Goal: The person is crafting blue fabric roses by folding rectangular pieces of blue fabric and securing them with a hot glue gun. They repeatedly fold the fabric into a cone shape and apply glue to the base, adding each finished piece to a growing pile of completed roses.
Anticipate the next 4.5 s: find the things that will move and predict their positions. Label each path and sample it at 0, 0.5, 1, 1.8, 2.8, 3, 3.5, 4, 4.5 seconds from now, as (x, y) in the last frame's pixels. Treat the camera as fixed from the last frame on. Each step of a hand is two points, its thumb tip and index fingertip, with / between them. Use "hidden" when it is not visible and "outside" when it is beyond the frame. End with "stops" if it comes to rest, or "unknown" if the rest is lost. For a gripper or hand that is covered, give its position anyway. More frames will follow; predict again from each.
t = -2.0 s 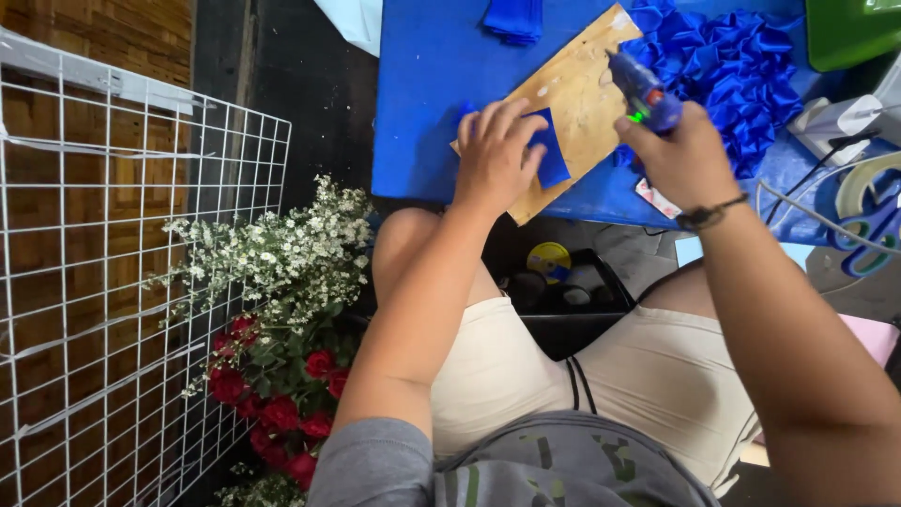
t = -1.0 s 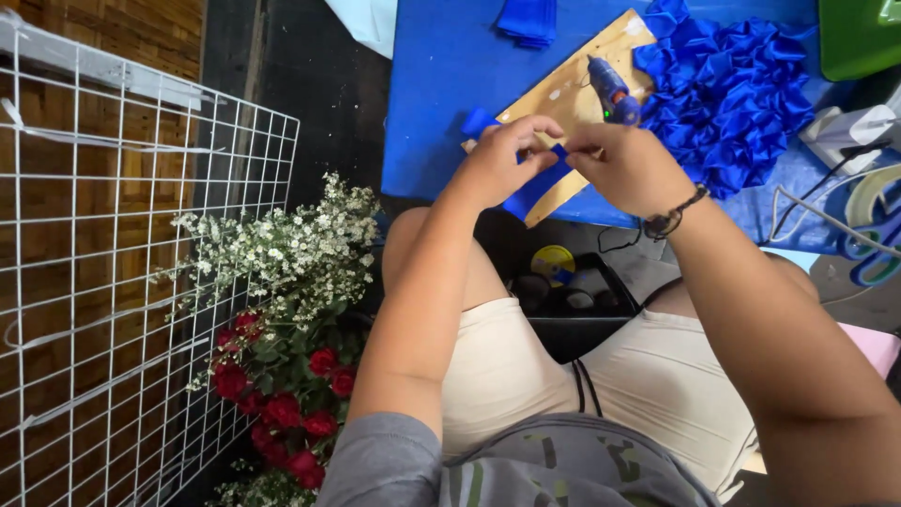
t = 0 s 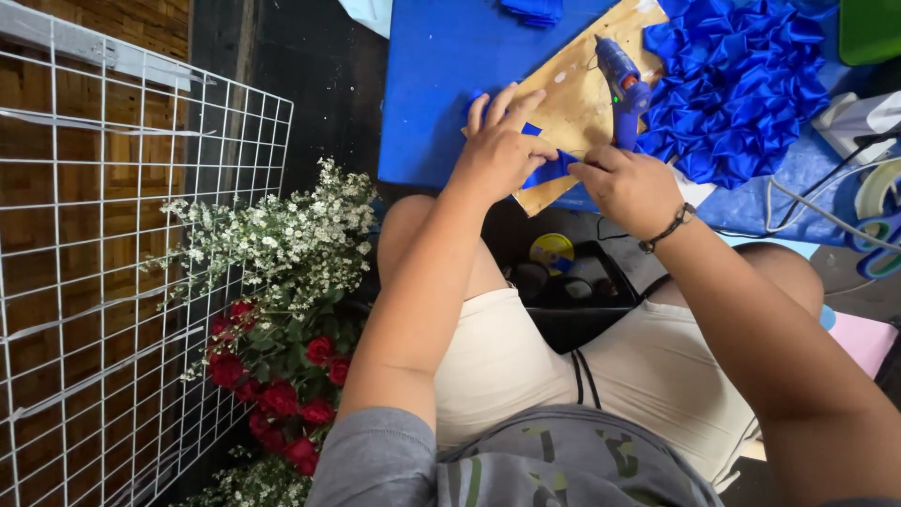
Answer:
blue fabric piece: (548, 165) (549, 167) (559, 168) (565, 167) (576, 134) (579, 131) (575, 128) (579, 125) (569, 115)
left hand: (546, 159)/(557, 160) (545, 159)/(555, 159) (541, 162)/(566, 166) (548, 162)/(567, 164) (571, 141)/(552, 91) (573, 144)/(559, 90) (573, 144)/(561, 87) (581, 142)/(560, 84) (572, 135)/(547, 80)
right hand: (583, 175)/(573, 168) (585, 174)/(573, 168) (580, 178)/(573, 169) (604, 184)/(581, 167) (599, 172)/(602, 164) (602, 158)/(621, 136) (598, 149)/(601, 143) (602, 141)/(604, 141) (590, 161)/(604, 113)

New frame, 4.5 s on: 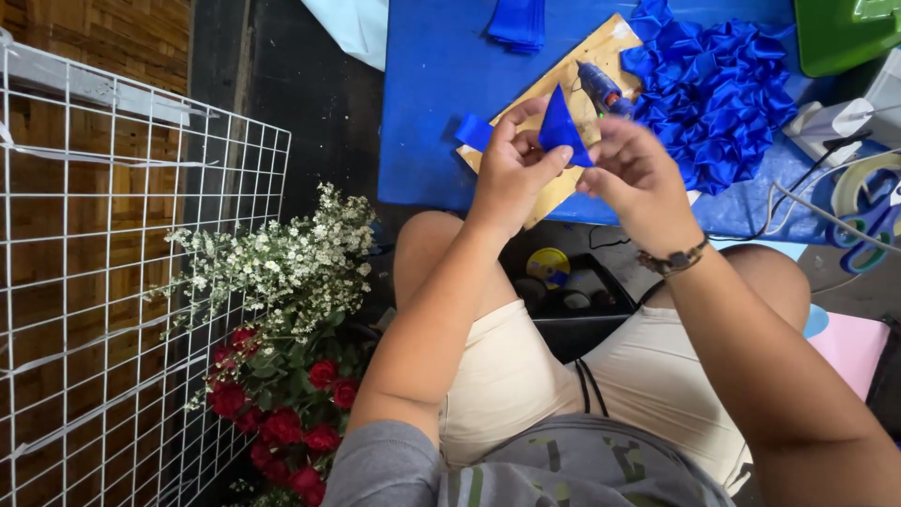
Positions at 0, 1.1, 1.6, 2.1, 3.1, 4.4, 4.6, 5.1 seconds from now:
blue fabric piece: (562, 132) (570, 140) (574, 140) (578, 152) (572, 155) (591, 155) (595, 147) (600, 153)
left hand: (565, 150)/(539, 101) (577, 164)/(565, 105) (579, 167)/(564, 108) (588, 174)/(588, 141) (582, 172)/(582, 133) (590, 175)/(581, 134) (591, 172)/(572, 126) (590, 175)/(576, 128)
right hand: (585, 173)/(594, 129) (589, 156)/(592, 151) (591, 157)/(591, 153) (604, 138)/(609, 132) (632, 148)/(613, 134) (610, 152)/(601, 162) (614, 148)/(602, 154) (614, 156)/(608, 164)

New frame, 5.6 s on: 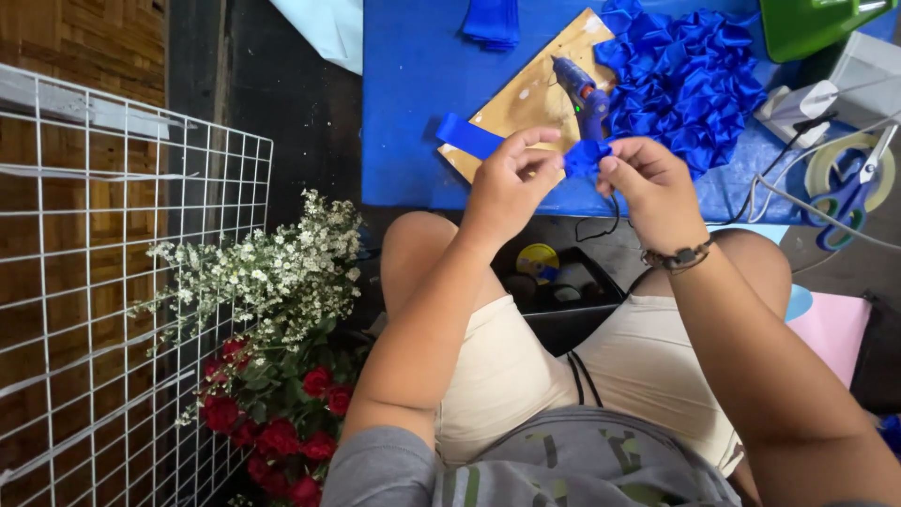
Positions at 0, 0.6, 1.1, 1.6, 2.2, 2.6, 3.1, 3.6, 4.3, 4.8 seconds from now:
blue hot glue gun: (583, 93) (583, 93) (586, 101) (581, 100) (561, 132) (558, 131) (562, 136) (567, 152) (611, 101) (585, 93)
blue fabric piece: (469, 137) (476, 136) (499, 142) (506, 147) (508, 148) stops
left hand: (560, 163)/(557, 136) (451, 134)/(452, 106) (509, 175)/(515, 170) (507, 183)/(502, 150) (510, 183)/(505, 149) (509, 183)/(505, 149) (510, 182)/(505, 149) (510, 182)/(505, 149) (506, 163)/(508, 135) (496, 136)/(500, 134)
right hand: (603, 160)/(603, 155) (679, 176)/(685, 161) (587, 145)/(608, 124) (575, 135)/(584, 110) (551, 160)/(576, 154) (552, 163)/(574, 156) (554, 167)/(583, 160) (562, 180)/(589, 172) (587, 135)/(610, 131) (560, 127)/(580, 102)

